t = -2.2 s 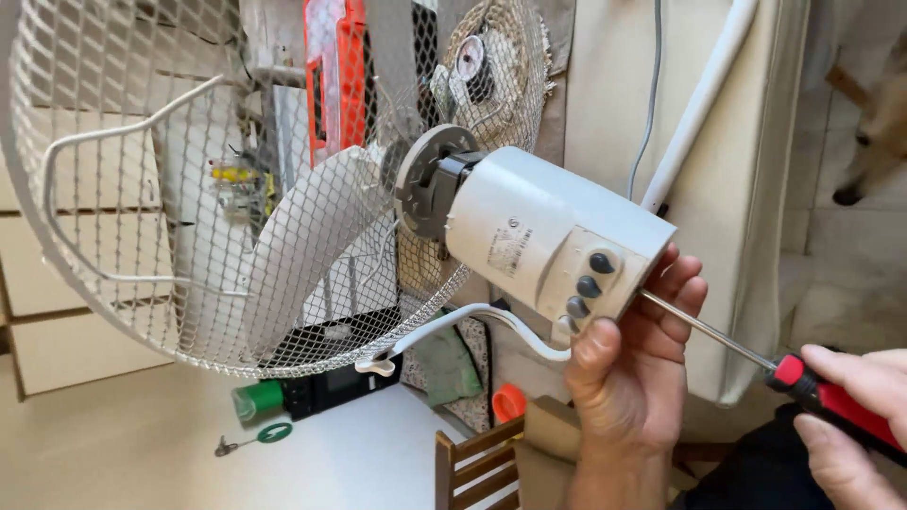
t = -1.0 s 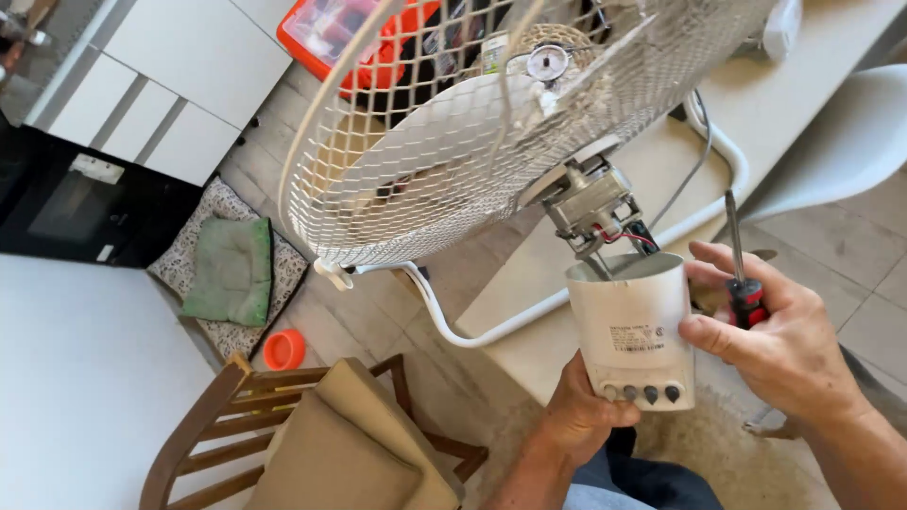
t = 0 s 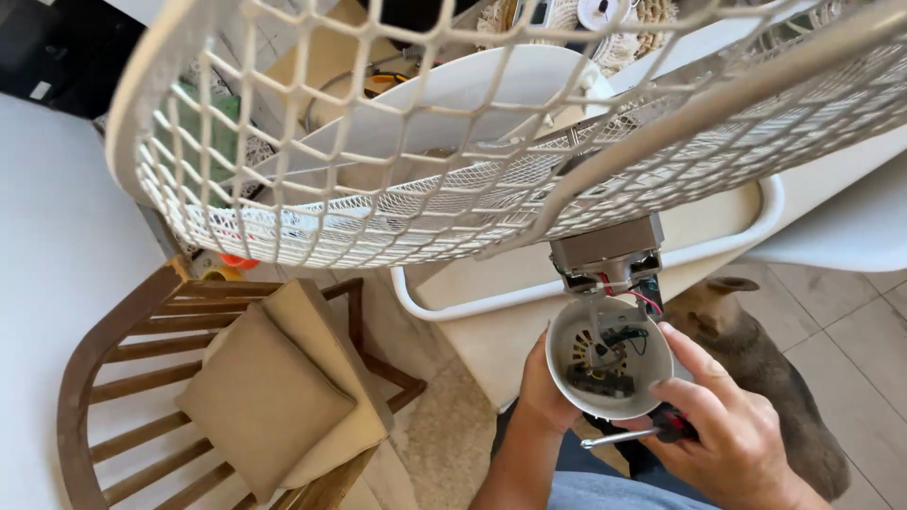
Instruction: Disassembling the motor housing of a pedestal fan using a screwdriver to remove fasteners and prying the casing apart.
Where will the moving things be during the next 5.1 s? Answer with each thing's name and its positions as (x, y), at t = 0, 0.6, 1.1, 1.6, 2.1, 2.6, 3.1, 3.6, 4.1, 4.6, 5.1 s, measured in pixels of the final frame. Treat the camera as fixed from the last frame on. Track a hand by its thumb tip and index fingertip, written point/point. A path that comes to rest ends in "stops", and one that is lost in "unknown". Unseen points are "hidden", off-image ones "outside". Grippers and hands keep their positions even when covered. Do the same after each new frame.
red and black screwdriver: (660, 428) (663, 402) (671, 436) (669, 473) (720, 417) (655, 347) (630, 325) stops
white plastic motor cover: (609, 358) (612, 345) (606, 325) (613, 312) stops
left hand: (557, 320)/(600, 320) (544, 295)/(588, 288) (539, 290)/(580, 286) (536, 289)/(573, 280) (532, 284)/(569, 266) (538, 287)/(569, 266) (543, 285)/(578, 271) (544, 282)/(577, 268) (547, 281)/(576, 274) stops
right hand: (625, 416)/(662, 388) (694, 384)/(665, 371) (654, 411)/(652, 375) (649, 455)/(651, 421) (748, 467)/(743, 422) (679, 364)/(685, 360) (650, 334)/(643, 323) (652, 332)/(652, 317) (652, 331)/(650, 317) (657, 333)/(658, 315) (652, 326)/(648, 318)

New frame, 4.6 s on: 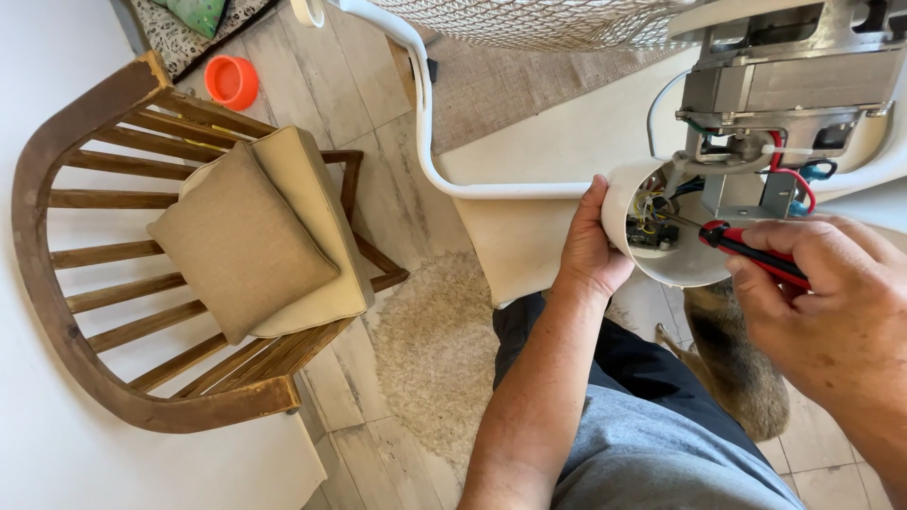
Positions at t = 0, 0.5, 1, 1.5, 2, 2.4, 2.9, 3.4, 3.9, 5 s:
red and black screwdriver: (716, 234) (716, 234) (711, 236) (708, 237) (708, 242) (708, 242) (748, 249) (743, 291) (739, 330) (735, 340)
white plastic motor cover: (666, 224) (666, 228) (662, 230) (663, 226) (678, 222) (679, 226) (684, 225) (679, 234) (682, 246) (682, 257)
left hand: (602, 176)/(635, 176) (601, 179)/(634, 177) (598, 180)/(639, 176) (598, 179)/(636, 176) (603, 187)/(633, 181) (606, 190)/(637, 183) (601, 187)/(634, 178) (602, 189)/(639, 193) (607, 197)/(617, 220) (605, 205)/(639, 220)
right hand: (739, 254)/(752, 233) (742, 243)/(743, 232) (736, 256)/(736, 247) (725, 255)/(746, 238) (736, 263)/(779, 240) (731, 265)/(769, 245) (779, 280)/(812, 260) (834, 322)/(857, 284) (689, 295)/(711, 297) (709, 311)/(699, 287)

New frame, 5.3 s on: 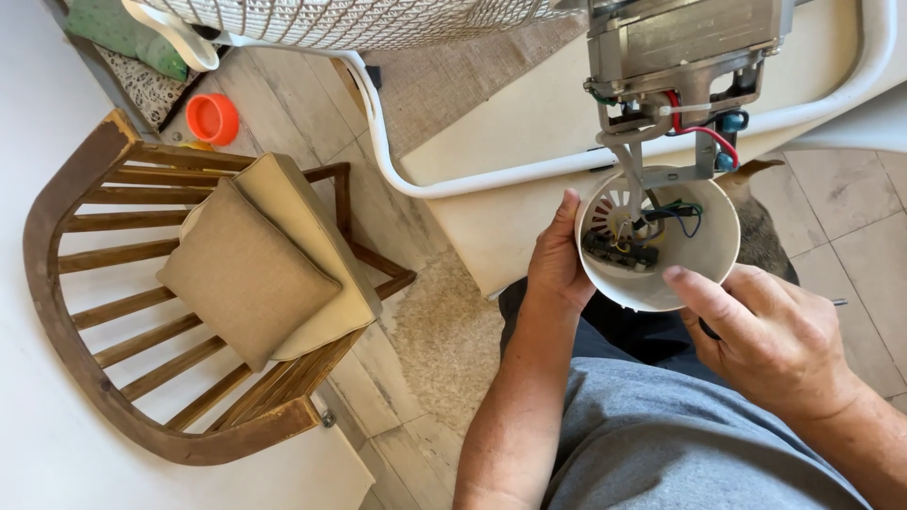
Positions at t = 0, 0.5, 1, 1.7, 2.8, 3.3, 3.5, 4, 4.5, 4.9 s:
red and black screwdriver: (716, 320) (827, 303) (700, 313) (681, 325) (677, 330) (781, 286) (764, 249) (769, 254) (848, 330) (793, 379)
white plastic motor cover: (658, 238) (656, 224) (651, 222) (652, 217) (622, 217) (617, 204) (609, 202) (608, 197) (614, 215) (645, 224)
left hand: (571, 191)/(602, 206) (567, 169)/(592, 175) (556, 176)/(589, 170) (573, 252)/(587, 164) (582, 263)/(553, 155) (582, 262)/(546, 149) (573, 264)/(540, 149) (572, 259)/(546, 147) (566, 253)/(549, 155) (579, 255)/(578, 174)
right hand: (699, 290)/(676, 272) (694, 282)/(665, 276) (691, 278)/(666, 261) (654, 294)/(651, 259) (649, 304)/(635, 271) (626, 277)/(588, 232) (634, 272)/(593, 231) (640, 260)/(595, 215) (676, 325)/(638, 298) (730, 356)/(750, 318)

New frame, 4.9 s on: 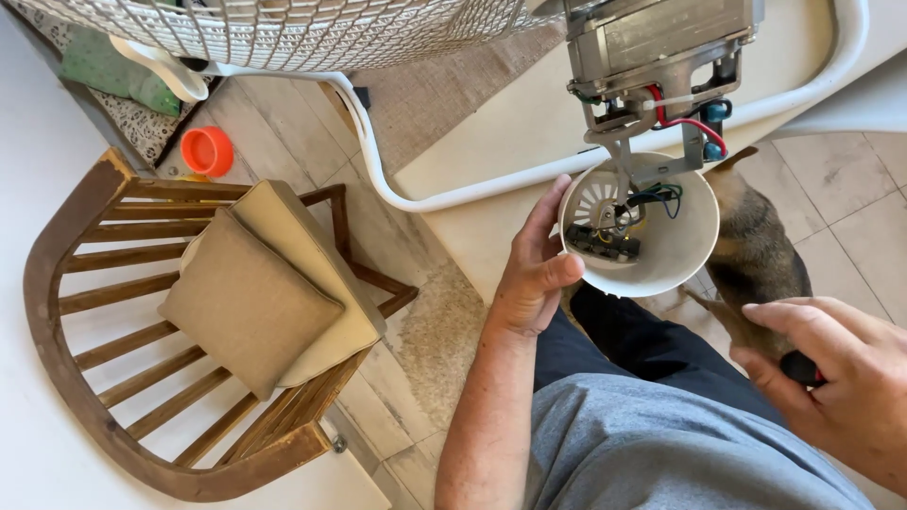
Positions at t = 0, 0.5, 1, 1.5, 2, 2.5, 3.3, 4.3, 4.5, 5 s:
red and black screwdriver: (804, 370) (802, 369) (787, 357) (795, 354) (795, 357) (784, 347) (728, 282) (671, 259) (672, 255) (687, 258)
white plastic motor cover: (639, 225) (657, 229) (650, 230) (647, 229) (644, 229) (634, 225) (624, 224) (618, 219) (630, 208) (638, 209)
left hand: (576, 260)/(569, 180) (590, 271)/(579, 188) (585, 270)/(572, 189) (583, 271)/(569, 191) (583, 273)/(566, 193) (579, 267)/(557, 188) (584, 269)/(542, 185) (594, 263)/(551, 182) (591, 252)/(554, 177) (606, 250)/(555, 156)
right hand: (737, 351)/(754, 311) (739, 355)/(753, 323) (724, 345)/(738, 313) (730, 345)/(741, 308) (729, 347)/(744, 314) (721, 322)/(728, 281) (687, 315)/(640, 256) (660, 266)/(674, 251) (658, 252)/(671, 251) (668, 252)/(668, 250)

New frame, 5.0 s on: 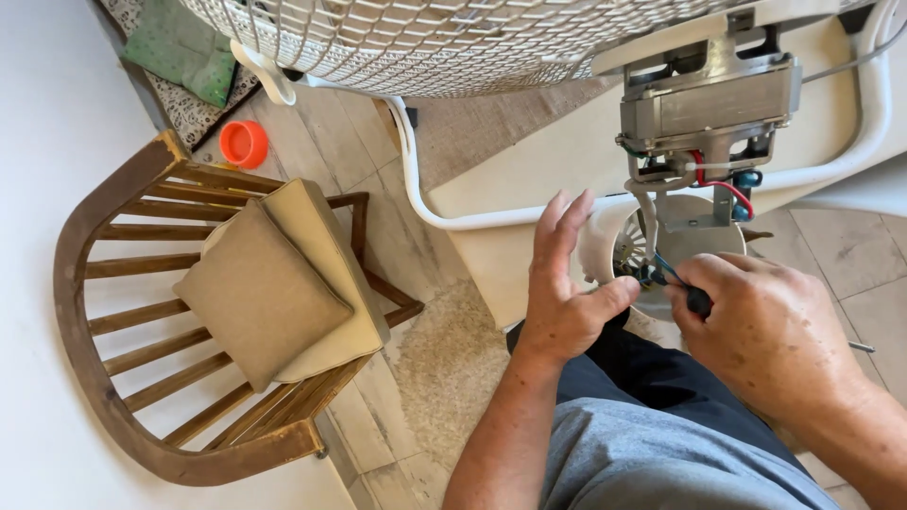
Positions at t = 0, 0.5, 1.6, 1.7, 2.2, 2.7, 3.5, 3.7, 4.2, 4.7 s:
red and black screwdriver: (701, 303) (704, 288) (757, 313) (811, 279) (814, 308) (786, 282) (786, 223) (777, 221) (769, 219) (771, 215)
white plastic motor cover: (660, 252) (675, 263) (709, 290) (705, 296) (682, 272) (695, 250) (709, 252) stops
left hand: (630, 284)/(592, 194) (632, 285)/(659, 217) (659, 278)/(643, 248) (656, 276)/(644, 247) (627, 255)/(644, 214) (637, 242)/(653, 183) (862, 171)/(880, 151) (883, 166)/(855, 162) outside/(869, 166) outside/(862, 159)
right hand: (685, 295)/(685, 294) (688, 287)/(689, 274) (698, 293)/(718, 272) (746, 260)/(760, 246) (773, 203)/(738, 180) (740, 204)/(729, 185) (731, 223)/(734, 155) (721, 226)/(733, 155) (718, 224)/(726, 155) (742, 233)/(710, 170)

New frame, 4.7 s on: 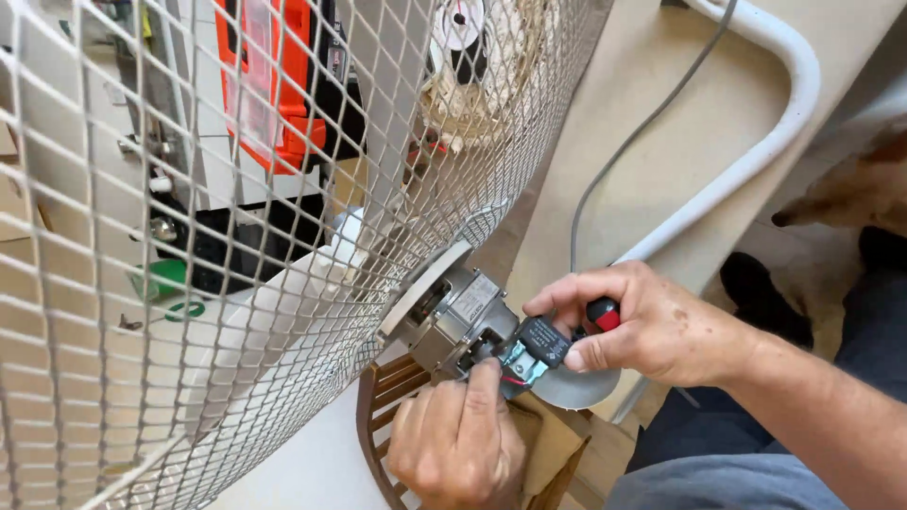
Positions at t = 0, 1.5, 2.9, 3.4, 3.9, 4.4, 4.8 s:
red and black screwdriver: (607, 317) (610, 321) (622, 335) (629, 329) (624, 299) (621, 286) (616, 285)
left hand: (483, 365)/(487, 363) (462, 383)/(474, 363) (493, 411)/(489, 372) (478, 400)/(498, 383) (498, 376)/(503, 369) (514, 369)/(515, 354) (513, 366)/(512, 352)
right hand: (564, 365)/(530, 316) (565, 366)/(533, 321) (571, 360)/(540, 305) (582, 355)/(552, 301) (590, 349)/(555, 297) (587, 348)/(548, 296) (583, 345)/(545, 292)

